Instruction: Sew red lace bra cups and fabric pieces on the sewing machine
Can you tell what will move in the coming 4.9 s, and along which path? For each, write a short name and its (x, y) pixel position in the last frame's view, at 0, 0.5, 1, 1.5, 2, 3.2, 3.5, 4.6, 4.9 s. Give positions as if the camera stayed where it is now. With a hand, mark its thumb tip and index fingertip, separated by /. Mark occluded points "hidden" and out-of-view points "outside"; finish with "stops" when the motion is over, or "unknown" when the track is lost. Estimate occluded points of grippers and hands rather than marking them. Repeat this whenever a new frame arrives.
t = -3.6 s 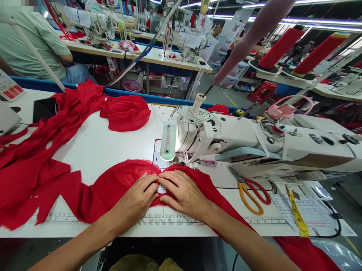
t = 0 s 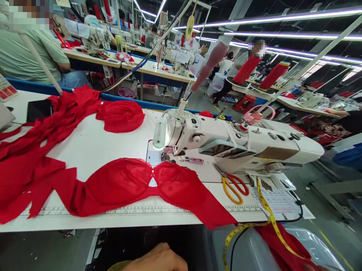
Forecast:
yellow measuring tape: (253, 226) (255, 224) (242, 221) (255, 200) (252, 197) (245, 189) stops

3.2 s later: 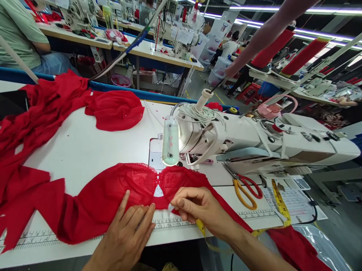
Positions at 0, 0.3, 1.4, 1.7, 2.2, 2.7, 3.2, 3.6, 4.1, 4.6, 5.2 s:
right hand: (175, 202)/(173, 208) (170, 203)/(167, 204) (173, 200)/(168, 201) (174, 199)/(168, 200) (172, 198)/(168, 200) (172, 198)/(167, 199) (172, 199)/(168, 200) (172, 200)/(168, 200) (172, 199)/(168, 200) (172, 199)/(168, 198) (181, 212)/(177, 212)

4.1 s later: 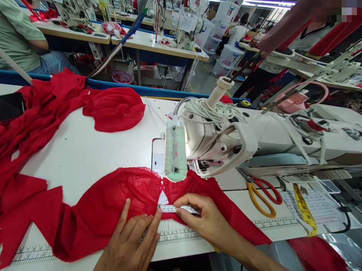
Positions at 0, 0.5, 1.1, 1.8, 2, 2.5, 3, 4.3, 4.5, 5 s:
left hand: (155, 231)/(163, 213) (154, 230)/(162, 212) (153, 232)/(162, 214) (155, 214)/(157, 186) stops
right hand: (178, 208)/(173, 209) (178, 207)/(173, 206) (188, 224)/(184, 224) (169, 222)/(166, 188) (171, 225)/(167, 186) stops

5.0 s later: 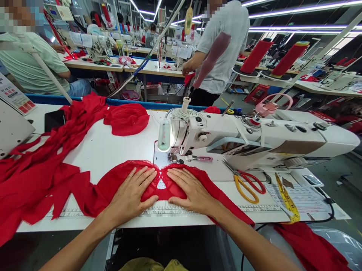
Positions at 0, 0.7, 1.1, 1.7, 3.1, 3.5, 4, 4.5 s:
red lace bra: (161, 184) (161, 185) (161, 185) (162, 186) (183, 156) (165, 181) (170, 188) (168, 186)
left hand: (155, 194)/(158, 172) (155, 196)/(158, 172) (156, 197)/(158, 172) (152, 197)/(155, 174) (222, 239)/(231, 245) (147, 202)/(155, 193) (154, 192)/(168, 188) (156, 194)/(166, 181)
right hand: (168, 201)/(166, 173) (168, 201)/(165, 173) (168, 202)/(165, 173) (178, 201)/(172, 178) (148, 185)/(129, 179) (187, 194)/(173, 186) (183, 191)/(169, 183) (178, 203)/(170, 174)

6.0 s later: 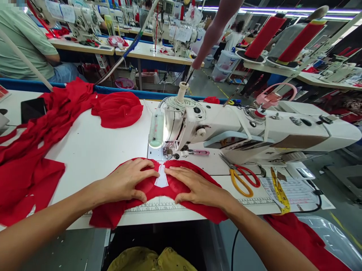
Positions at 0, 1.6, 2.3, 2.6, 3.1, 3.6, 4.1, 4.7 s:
red lace bra: (162, 181) (161, 182) (174, 197) (269, 147) (148, 196) (158, 189) (159, 189) (156, 187)
left hand: (147, 199)/(159, 177) (147, 201)/(158, 177) (165, 220)/(172, 197) (208, 220)/(215, 220) (129, 204)/(139, 191) (150, 193)/(160, 183) (151, 196)/(157, 178) (152, 189)/(154, 171)

